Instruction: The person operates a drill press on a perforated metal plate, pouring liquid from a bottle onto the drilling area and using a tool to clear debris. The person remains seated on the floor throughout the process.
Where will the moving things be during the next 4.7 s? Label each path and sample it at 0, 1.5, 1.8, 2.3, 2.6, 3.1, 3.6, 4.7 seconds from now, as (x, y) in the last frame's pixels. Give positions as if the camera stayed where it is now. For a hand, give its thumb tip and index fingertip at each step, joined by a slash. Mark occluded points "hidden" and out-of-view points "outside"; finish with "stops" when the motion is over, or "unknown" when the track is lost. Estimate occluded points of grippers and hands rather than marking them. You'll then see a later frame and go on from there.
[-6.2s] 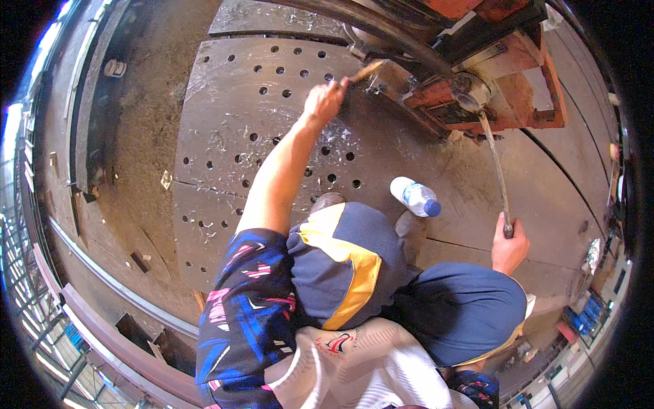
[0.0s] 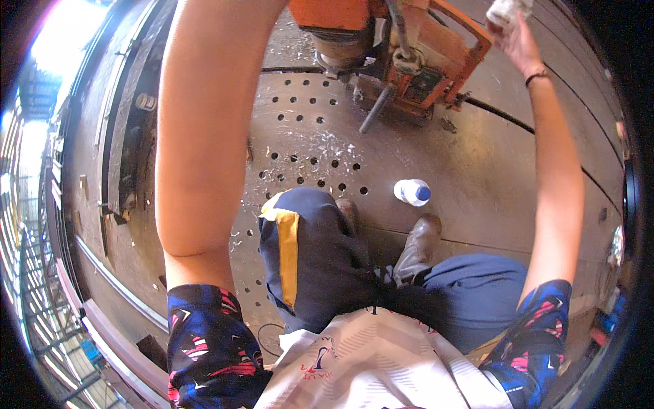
orange magnetic drill press: (404, 46) hidden (390, 67) (393, 60) (390, 61) (397, 63) (399, 45) (417, 48)
right hand: (514, 8)/(493, 8) (536, 84)/(528, 95) (524, 114)/(526, 123) (523, 126)/(525, 131) (523, 130)/(524, 134) (525, 131)/(526, 134) (541, 165)/(540, 166) (461, 151)/(467, 151)

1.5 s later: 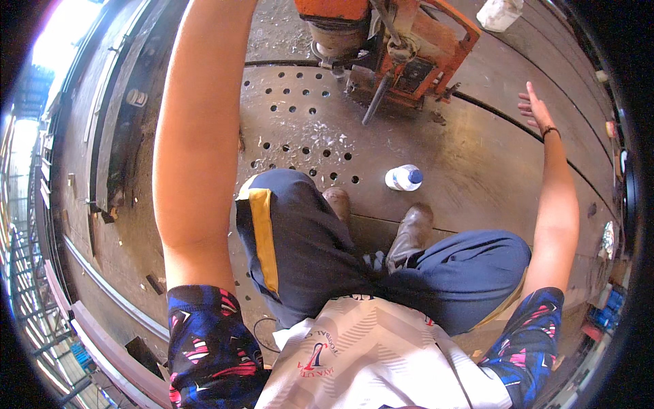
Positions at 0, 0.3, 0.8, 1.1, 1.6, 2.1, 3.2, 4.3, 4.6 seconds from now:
orange magnetic drill press: hidden (398, 41) (400, 39) (397, 39) (403, 41) (399, 39) (415, 45) (418, 46) (413, 41)
right hand: (527, 82)/(520, 94) (516, 110)/(517, 120) (514, 122)/(517, 128) (514, 126)/(515, 130) (517, 127)/(517, 131) (532, 161)/(530, 163) (455, 142)/(460, 143) stops

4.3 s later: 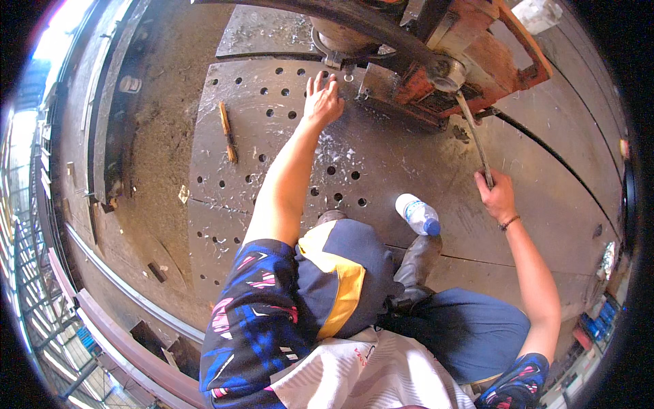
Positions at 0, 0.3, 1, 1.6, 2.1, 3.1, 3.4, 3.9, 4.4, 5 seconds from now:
orange magnetic drill press: (450, 49) (445, 43) (440, 73) (363, 155) (327, 163) (449, 59) (446, 50) (445, 59) (444, 48) (443, 40)
left hand: (339, 97)/(335, 81) (312, 138)/(304, 119) (345, 226)/(336, 201) (322, 235)/(313, 216) (317, 226)/(309, 207) (302, 187)/(296, 170) (320, 130)/(318, 114) (352, 89)/(349, 71) (352, 103)/(352, 86) (219, 45)/(220, 34)

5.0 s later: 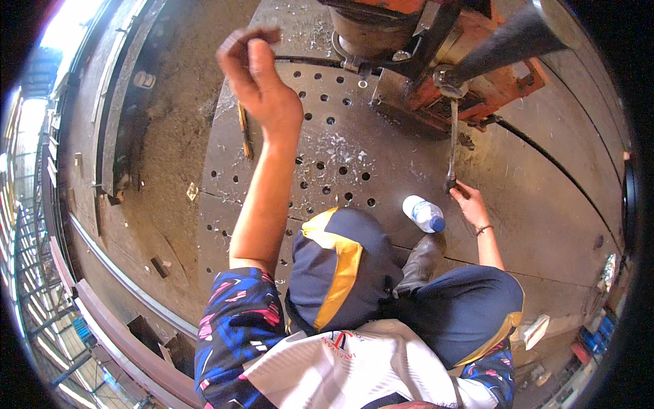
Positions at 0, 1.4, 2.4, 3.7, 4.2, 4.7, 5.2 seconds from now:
orange magnetic drill press: (450, 51) (477, 65) (441, 68) hidden hidden (443, 93) (555, 214)
left hand: (259, 43)/(258, 34) outside unknown
right hand: (452, 191)/(453, 182) (523, 85)/(512, 86) unknown

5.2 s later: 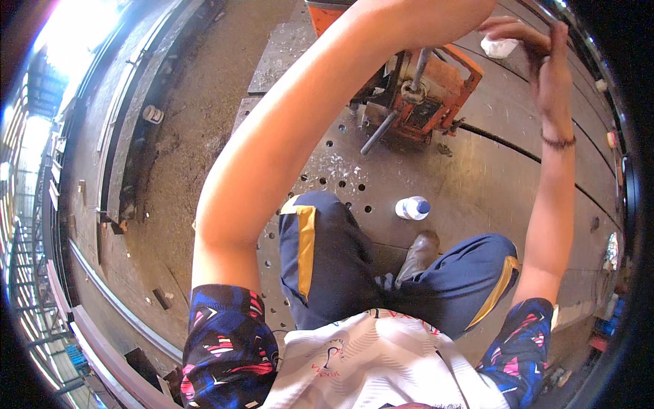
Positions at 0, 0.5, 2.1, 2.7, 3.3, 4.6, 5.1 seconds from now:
orange magnetic drill press: (409, 77) (419, 85) (383, 81) (396, 82) (412, 73) (416, 79) (412, 72)
right hand: (553, 26)/(503, 12) (460, 64)/(437, 73) (515, 139)/(514, 148) (526, 145)/(522, 153) (539, 195)/(534, 202) (453, 172)/(457, 175) (452, 173)/(457, 177)

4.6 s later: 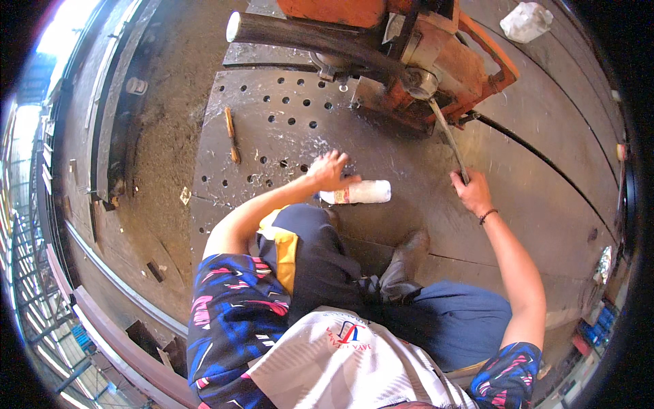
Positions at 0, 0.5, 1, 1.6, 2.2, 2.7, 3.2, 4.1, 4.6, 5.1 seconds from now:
orange magnetic drill press: (421, 56) (416, 48) (416, 46) (416, 48) (407, 47) (409, 42) (411, 46) (405, 50) (414, 39) (417, 37)
left hand: (355, 183)/(346, 157) (342, 112)/(339, 97) (339, 115)/(335, 95) (326, 105)/(312, 87) (314, 144)/(309, 141) (308, 173)/(303, 162) unknown
right hand: (454, 173)/(458, 176) (454, 175)/(458, 177) (454, 174)/(458, 177) (455, 174)/(458, 178) (453, 173)/(457, 178) (460, 184)/(462, 177) (525, 203)/(538, 206) (447, 182)/(459, 190) (462, 164)/(453, 178) (470, 55)/(453, 58)

